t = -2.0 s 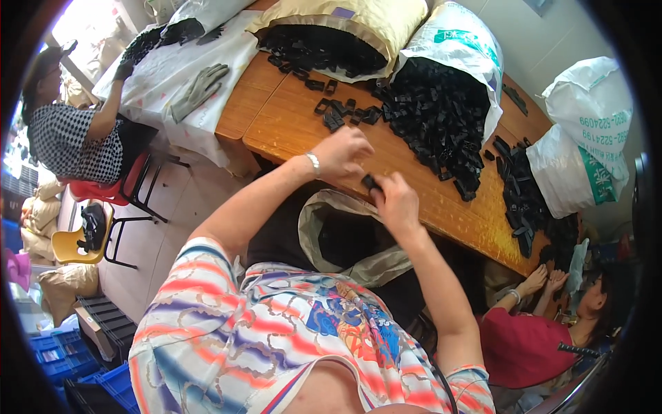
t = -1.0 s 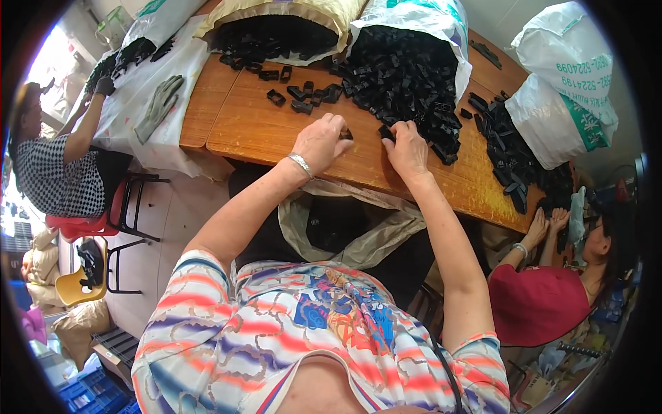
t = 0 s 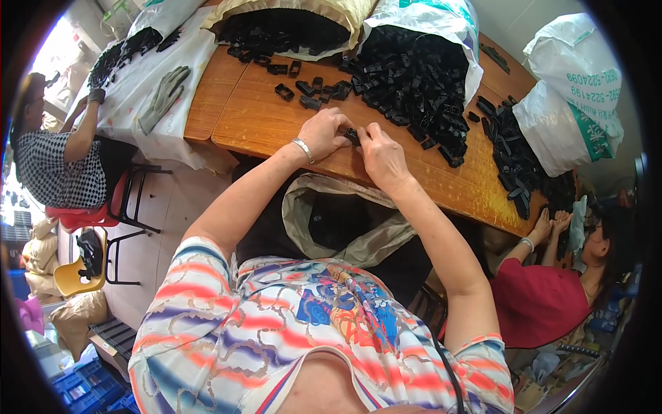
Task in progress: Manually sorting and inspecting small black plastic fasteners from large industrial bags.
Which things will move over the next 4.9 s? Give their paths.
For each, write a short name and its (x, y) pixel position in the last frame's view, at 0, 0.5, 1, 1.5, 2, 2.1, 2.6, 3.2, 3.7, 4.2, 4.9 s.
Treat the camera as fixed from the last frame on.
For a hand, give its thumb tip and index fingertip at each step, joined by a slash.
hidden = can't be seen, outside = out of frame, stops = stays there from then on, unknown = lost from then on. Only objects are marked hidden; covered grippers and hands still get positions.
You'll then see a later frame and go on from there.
black plastic buckle frame: (310, 102) (324, 112) (337, 121) (357, 132) (349, 140) (351, 144) (352, 139) (348, 174) hidden hidden hidden
black plastic buckle insert: hidden hidden (426, 143) (401, 151) (404, 156) (401, 157) (363, 141) hidden hidden hidden hidden
black plastic buckle frame: hidden hidden hidden hidden hidden hidden hidden hidden hidden (328, 96) (362, 137)
left hand: (348, 142)/(348, 129) (321, 112)/(325, 99) (337, 129)/(334, 121) (357, 125)/(359, 117) (346, 132)/(361, 133) (343, 133)/(355, 132) (345, 143)/(348, 132) (323, 118)/(338, 113) (332, 101)/(331, 93) (319, 98)/(316, 87) (351, 141)/(355, 135)
right hand: (363, 145)/(359, 134) (356, 203)/(354, 188) (431, 149)/(430, 140) (406, 154)/(403, 145) (405, 163)/(407, 149) (400, 163)/(405, 150) (360, 146)/(361, 135) (354, 186)/(355, 170) (408, 143)/(408, 138) (402, 141)/(409, 132) (400, 153)/(405, 141)

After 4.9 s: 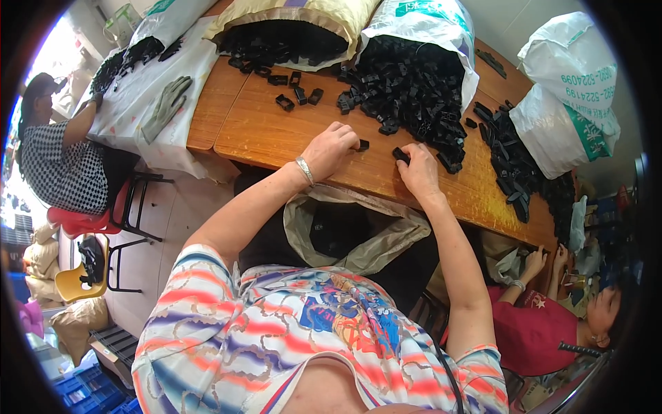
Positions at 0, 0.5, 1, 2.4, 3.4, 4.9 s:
black plastic buckle insert: (400, 155) (364, 146) hidden hidden hidden hidden
black plastic buckle insert: hidden hidden hidden (387, 154) (356, 147) hidden
black plastic buckle frame: (316, 96) (316, 96) (316, 96) (316, 96) (316, 96) (354, 144)
right hand: (399, 161)/(403, 150) (361, 151)/(361, 139) (361, 162)/(357, 150) (396, 162)/(394, 149) (359, 154)/(359, 145) (393, 150)/(399, 139)

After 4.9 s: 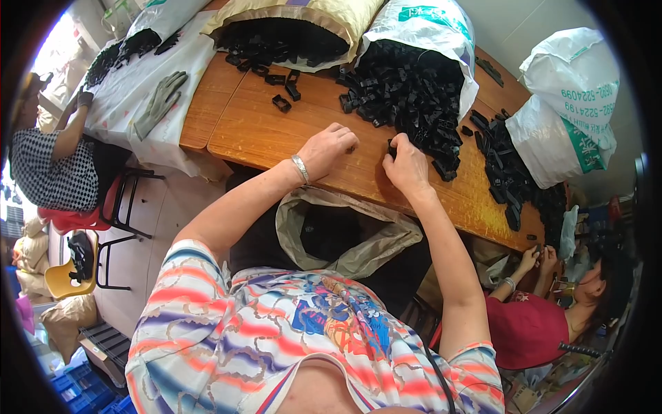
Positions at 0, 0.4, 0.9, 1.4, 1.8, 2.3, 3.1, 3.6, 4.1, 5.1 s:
black plastic buckle frame: (351, 148) (346, 148) (340, 147) (339, 157) hidden hidden hidden hidden hidden hidden
black plastic buckle insert: (393, 150) (383, 159) (351, 150) hidden hidden hidden hidden hidden hidden hidden
black plastic buckle frame: hidden hidden hidden hidden hidden (346, 120) (341, 136) (340, 137) (347, 153) hidden
black plastic buckle insert: hidden hidden hidden hidden hidden (365, 117) (357, 136) (351, 137) hidden hidden
black plastic buckle frame: (281, 103) (281, 103) (281, 103) (281, 103) (281, 103) (281, 103) (281, 103) (281, 103) (281, 103) (339, 148)
left hand: (346, 149)/(351, 145) (343, 155)/(353, 130) (338, 155)/(338, 143) (327, 156)/(337, 149) (337, 103)/(351, 100) (339, 120)/(342, 112) (336, 138)/(338, 121) (337, 144)/(335, 132) (330, 150)/(338, 140) (335, 154)/(340, 138)
right hand: (389, 154)/(395, 143) (386, 166)/(387, 152) (352, 153)/(348, 141) (351, 164)/(350, 153) (353, 207)/(355, 195) (371, 121)/(369, 116) (356, 141)/(359, 131) (350, 140)/(349, 129) (354, 159)/(350, 148) (345, 113)/(346, 103)

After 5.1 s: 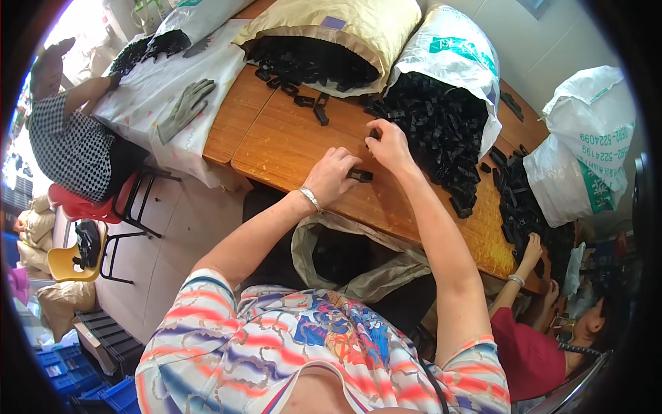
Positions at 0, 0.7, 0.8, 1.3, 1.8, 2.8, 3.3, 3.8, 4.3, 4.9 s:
black plastic buckle frame: (360, 176) (353, 171) (353, 170) (357, 194) (352, 230) hidden hidden hidden hidden hidden
black plastic buckle insert: (374, 134) (366, 173) (367, 172) hidden hidden hidden hidden hidden hidden hidden
black plastic buckle frame: hidden hidden hidden hidden hidden (357, 141) (361, 172) (366, 182) (361, 179) (357, 178)
black plastic buckle insert: hidden hidden hidden hidden hidden (388, 184) (384, 191) (378, 194) (380, 196) (369, 180)
left hand: (354, 180)/(361, 164) (352, 177)/(353, 165) (352, 177)/(353, 165) (341, 165)/(356, 160) (380, 100)/(375, 96) (351, 147)/(359, 136) (353, 162)/(350, 154) (358, 185)/(359, 171) (351, 182)/(352, 170) (352, 184)/(352, 172)
right hand: (368, 139)/(369, 129) (365, 176)/(365, 166) (365, 175)/(366, 164) (361, 199)/(360, 185) (349, 240)/(352, 225) (389, 217)/(388, 211) (383, 195)/(392, 189) (383, 201)/(392, 198) (382, 200)/(385, 190) (366, 183)/(370, 174)

